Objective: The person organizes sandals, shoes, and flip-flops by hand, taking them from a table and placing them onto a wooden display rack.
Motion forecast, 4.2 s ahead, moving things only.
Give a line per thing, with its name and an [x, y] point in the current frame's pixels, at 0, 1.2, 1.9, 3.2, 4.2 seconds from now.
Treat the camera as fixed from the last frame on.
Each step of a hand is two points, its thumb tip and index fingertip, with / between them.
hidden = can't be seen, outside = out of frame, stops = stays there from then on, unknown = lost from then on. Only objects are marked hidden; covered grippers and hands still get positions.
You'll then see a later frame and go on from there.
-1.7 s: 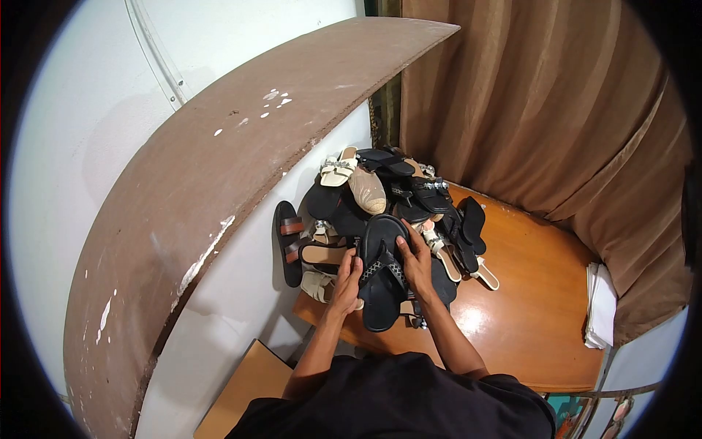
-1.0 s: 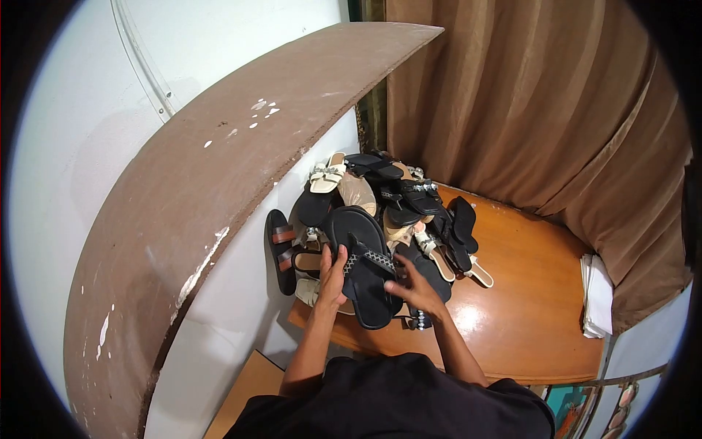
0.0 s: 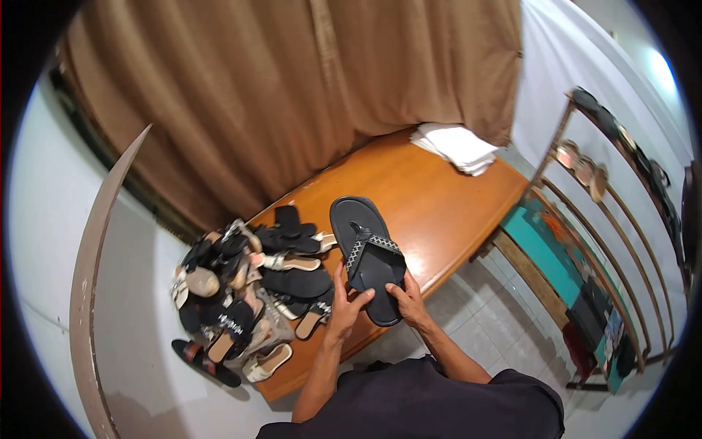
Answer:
black flip-flops with patterned straps: [370, 259] [620, 263] [625, 213] [617, 197] [614, 195]
left hand: [366, 286]/[339, 261] [603, 279]/[605, 251] [611, 231]/[609, 215] [607, 207]/[604, 210] [597, 209]/[591, 214]
right hand: [386, 286]/[389, 261] [603, 291]/[616, 284] [617, 235]/[624, 230] [613, 210]/[620, 209] [611, 223]/[614, 221]

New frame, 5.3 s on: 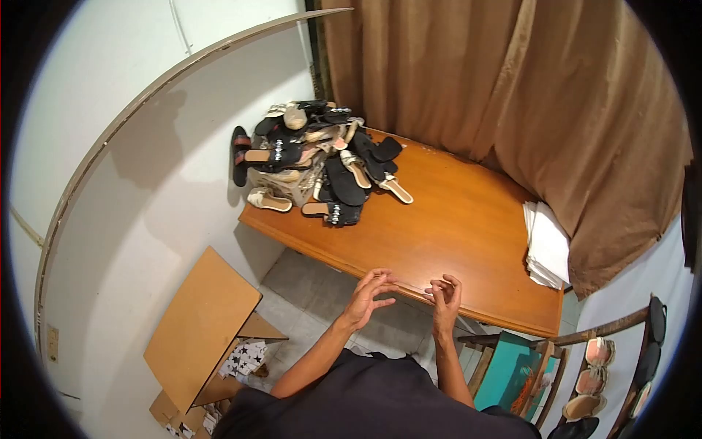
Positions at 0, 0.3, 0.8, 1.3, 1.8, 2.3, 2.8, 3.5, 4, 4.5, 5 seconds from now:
black jeweled slide sandal: [331, 213] [331, 213] [331, 213] [331, 210] [325, 214] [319, 210] [311, 202] [314, 199] [319, 192] [298, 191] [279, 192]
black flat-soled flip-flop: [343, 181] [343, 181] [343, 181] [343, 181] [343, 181] [344, 181] [333, 175] [339, 184] [334, 170] stops
left hand: [382, 276]/[390, 272] [325, 257]/[335, 254] [311, 206]/[315, 209] [330, 206]/[327, 206] [322, 226]/[327, 198] [323, 215]/[315, 192] [321, 206]/[308, 188] [325, 197]/[311, 183] [330, 186]/[309, 181] [282, 177]/[287, 183] [255, 177]/[280, 175]
right hand: [436, 286]/[446, 276] [380, 252]/[387, 243] [353, 210]/[358, 204] [354, 215]/[360, 212] [348, 214]/[347, 215] [355, 201]/[367, 199] [333, 203]/[341, 200] [349, 206]/[356, 207] [332, 178]/[330, 183] [310, 171]/[307, 178] [289, 169]/[286, 176]

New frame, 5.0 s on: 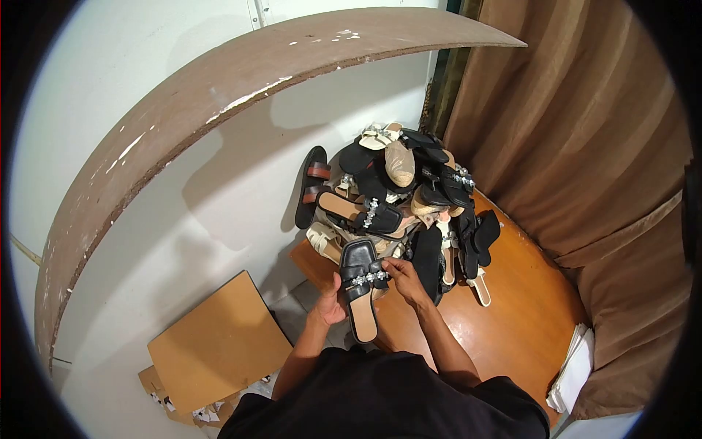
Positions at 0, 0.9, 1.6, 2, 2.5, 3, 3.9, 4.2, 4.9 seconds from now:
black jeweled slide sandal: [361, 288] [336, 273] [305, 261] [323, 256] [347, 264] [343, 262] [342, 251] [349, 257] [361, 254]
black jeweled slide sandal: [361, 213] [353, 212] [379, 254] [392, 278] [396, 274] [400, 283] [402, 275] [391, 275] [395, 278]
left hand: [336, 271]/[369, 269] [307, 258]/[336, 254] [280, 259]/[297, 244] [302, 253]/[311, 242] [332, 248]/[341, 254] [323, 240]/[336, 248] [319, 243]/[334, 232] [325, 247]/[351, 231] [351, 251]/[363, 245]
right hand: [383, 263]/[376, 269] [369, 233]/[372, 198] [391, 284]/[410, 249] [409, 308]/[425, 268] [418, 305]/[427, 275] [428, 300]/[425, 288] [437, 305]/[431, 293] [428, 307]/[423, 296] [417, 309]/[413, 295]

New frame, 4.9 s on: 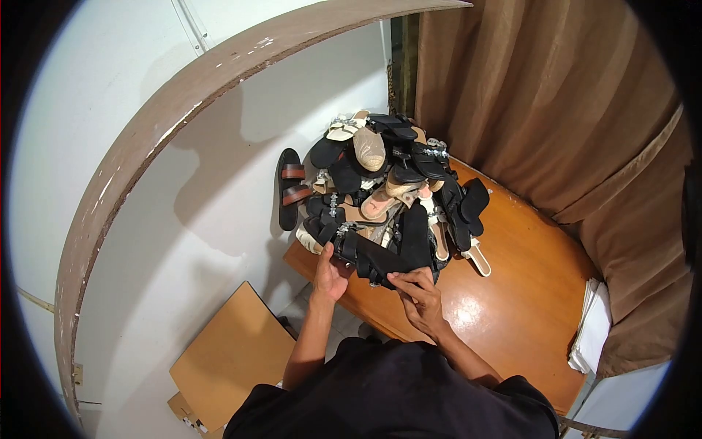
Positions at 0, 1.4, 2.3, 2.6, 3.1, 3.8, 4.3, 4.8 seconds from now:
black jeweled slide sandal: [338, 244] [402, 236] [517, 413] outside outside hidden hidden hidden
black jeweled slide sandal: [373, 261] [411, 271] [488, 420] outside outside hidden hidden hidden
left hand: [326, 243]/[340, 235] [373, 243]/[381, 238] [482, 420]/[511, 392] outside outside unknown
right hand: [400, 290]/[390, 276] [424, 270]/[427, 255] [482, 433]/[501, 430] outside outside unknown

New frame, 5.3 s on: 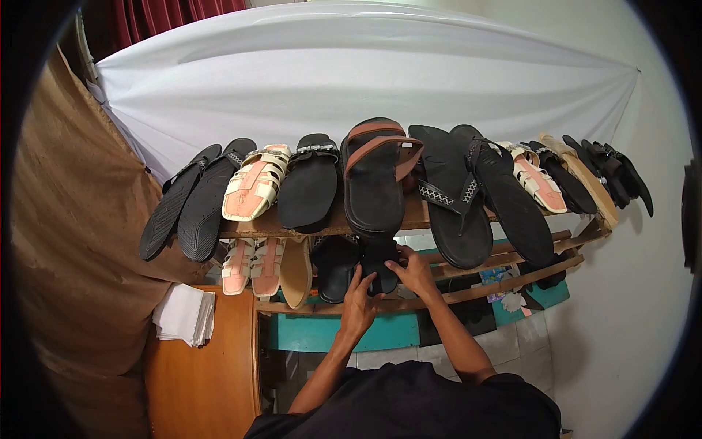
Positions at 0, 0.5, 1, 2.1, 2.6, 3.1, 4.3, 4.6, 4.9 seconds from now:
left hand: [382, 295]/[374, 274] [378, 307]/[367, 284] [343, 346]/[335, 337] outside unknown
right hand: [387, 262]/[398, 247] [394, 281]/[404, 262] [369, 337]/[367, 321] outside unknown

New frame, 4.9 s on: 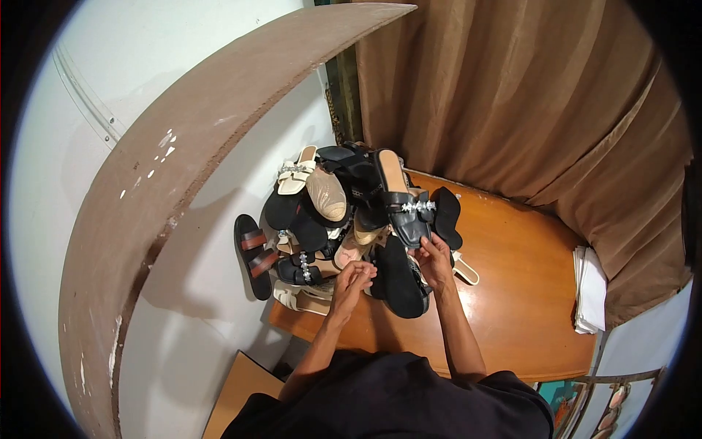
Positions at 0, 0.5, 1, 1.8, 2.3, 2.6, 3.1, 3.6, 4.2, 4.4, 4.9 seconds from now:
black jeweled slide sandal: [403, 200] [355, 276] [309, 317] [291, 329] [285, 332] [291, 326] [322, 292] [354, 277] [357, 279] [361, 269] [389, 273]
black jeweled slide sandal: [310, 269] [310, 269] [310, 269] [305, 270] [314, 286] [315, 296] [299, 297] [316, 291] [287, 300] [284, 301] [280, 302]
left hand: [367, 269]/[370, 267] [341, 294]/[347, 271] [295, 333]/[299, 313] [269, 346]/[288, 327] [263, 346]/[290, 332] [269, 339]/[290, 325] [298, 317]/[296, 304] [299, 303]/[296, 302] [253, 316]/[254, 313] [249, 316]/[250, 314] [240, 317]/[240, 308]
right hand: [425, 235]/[422, 235] [390, 310]/[380, 303] [336, 300]/[339, 295] [308, 280]/[296, 263] [315, 306]/[294, 283] [329, 307]/[311, 291] [348, 315]/[344, 295] [373, 302]/[374, 287] [400, 291]/[391, 281] [393, 288]/[394, 274] [422, 261]/[423, 253]

